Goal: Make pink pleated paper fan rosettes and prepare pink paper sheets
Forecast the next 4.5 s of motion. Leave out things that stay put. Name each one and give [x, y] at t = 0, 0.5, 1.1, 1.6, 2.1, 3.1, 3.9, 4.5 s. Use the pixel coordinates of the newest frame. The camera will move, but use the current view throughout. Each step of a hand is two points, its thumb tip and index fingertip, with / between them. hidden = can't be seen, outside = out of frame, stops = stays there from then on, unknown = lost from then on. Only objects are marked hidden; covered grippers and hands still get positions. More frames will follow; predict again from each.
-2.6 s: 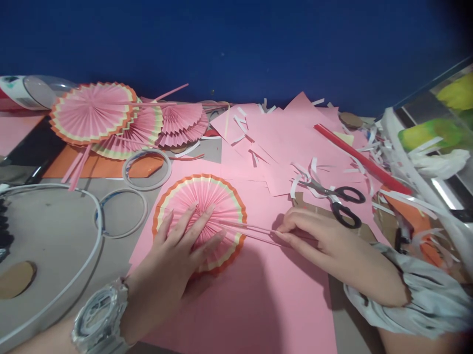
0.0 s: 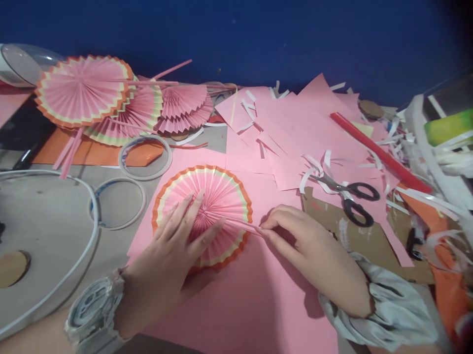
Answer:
pink pleated paper fan with orange and yellow rim: [202, 216] [202, 217] [202, 217] [202, 217] [202, 217] [206, 226] [210, 231] [213, 231]
left hand: [211, 262]/[221, 224] [211, 260]/[222, 221] [211, 260]/[221, 221] [212, 260]/[222, 220] [213, 261]/[222, 220] [204, 246]/[215, 218] [231, 222]/[233, 224] [215, 222]/[213, 226]
right hand: [268, 228]/[270, 238] [267, 226]/[267, 232] [265, 225]/[264, 229] [262, 224]/[259, 222] [260, 223]/[259, 225] [260, 222]/[257, 223] [265, 225]/[261, 229] [264, 226]/[262, 228]

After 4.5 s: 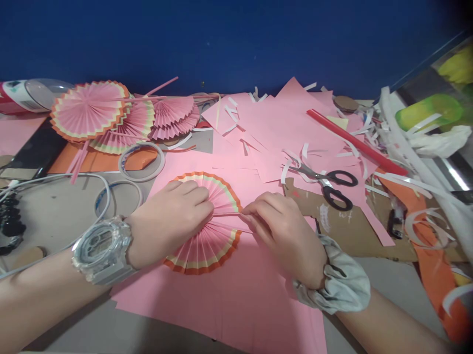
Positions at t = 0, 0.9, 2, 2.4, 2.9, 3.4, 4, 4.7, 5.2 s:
pink pleated paper fan with orange and yellow rim: [201, 221] [205, 216] [204, 216] [205, 215] [207, 215] [207, 215] [205, 215] [209, 210] [203, 202]
left hand: [203, 213]/[202, 217] [196, 230]/[204, 197] [202, 236]/[205, 199] unknown
right hand: [247, 214]/[246, 217] [254, 212]/[252, 215] [216, 210]/[215, 215] [229, 210]/[230, 216] [245, 210]/[244, 216] [261, 213]/[256, 217] [256, 227]/[249, 214] [271, 215]/[266, 215] [281, 213]/[276, 210]

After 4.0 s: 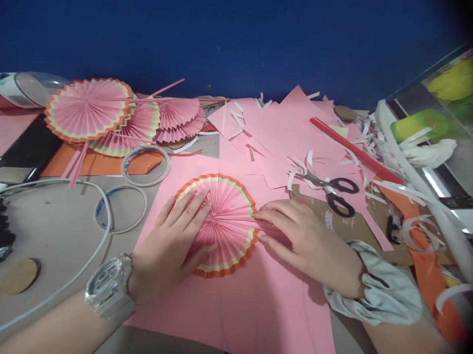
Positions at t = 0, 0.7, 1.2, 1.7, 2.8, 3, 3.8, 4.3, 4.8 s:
pink pleated paper fan with orange and yellow rim: [213, 222] [220, 217] [218, 211] [221, 210] [204, 237] [217, 232] [229, 203] [226, 195] [222, 203]
left hand: [208, 240]/[212, 203] [197, 220]/[206, 194] [171, 216]/[150, 168] unknown
right hand: [266, 234]/[258, 221] [281, 222]/[276, 222] [293, 221]/[288, 219] [276, 220]/[276, 221] [268, 250]/[271, 262] [279, 242]/[283, 253] [280, 234]/[283, 244] [274, 235]/[259, 206] [259, 237]/[252, 207]

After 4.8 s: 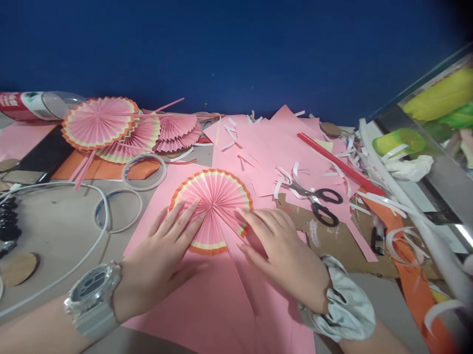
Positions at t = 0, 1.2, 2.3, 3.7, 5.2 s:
pink pleated paper fan with orange and yellow rim: [212, 208] [214, 214] [214, 217] [223, 236] [218, 225]
left hand: [203, 259]/[206, 214] [192, 248]/[206, 224] [169, 253]/[205, 226] [187, 243]/[219, 250] [193, 240]/[188, 215]
right hand: [245, 242]/[239, 214] [251, 240]/[245, 235] [252, 239]/[243, 229] [257, 254]/[243, 250] [256, 253]/[247, 254]

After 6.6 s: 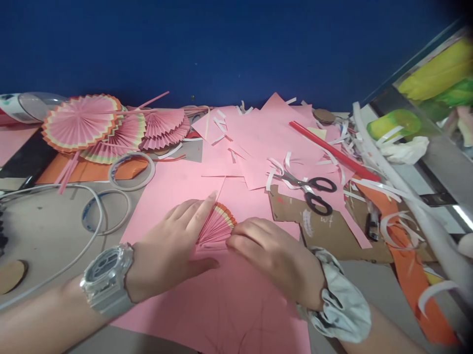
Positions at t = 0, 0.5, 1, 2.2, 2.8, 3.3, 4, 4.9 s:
pink pleated paper fan with orange and yellow rim: [217, 227] [218, 234] [218, 234] [215, 228] [213, 231] [213, 231] [211, 241] [209, 251]
left hand: [214, 253]/[218, 199] [208, 247]/[221, 214] [211, 251]/[219, 213] [198, 238]/[212, 204] [202, 240]/[217, 214] [207, 239]/[217, 214] [207, 234]/[210, 206] [211, 255]/[220, 242]
right hand: [242, 245]/[232, 248] [225, 247]/[221, 218] [225, 248]/[220, 211] [230, 235]/[225, 210] [231, 234]/[222, 218] [229, 236]/[228, 224] [223, 247]/[221, 227] [237, 242]/[225, 242]

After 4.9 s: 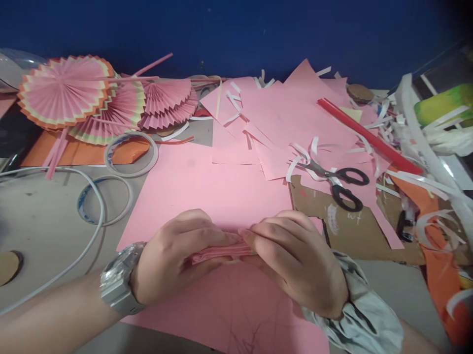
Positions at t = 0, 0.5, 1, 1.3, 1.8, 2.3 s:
pink pleated paper fan with orange and yellow rim: [225, 251] [238, 242] [239, 239] [241, 239] [240, 230] [239, 232]
left hand: [228, 256]/[239, 242] [228, 267]/[230, 234] [219, 240]/[222, 232] [218, 244]/[221, 239] [212, 236]/[217, 223] [224, 262]/[221, 195]
right hand: [257, 241]/[243, 241] [267, 236]/[257, 231] [258, 244]/[259, 228] [251, 252]/[254, 213] [263, 239]/[267, 213] [272, 236]/[267, 220]

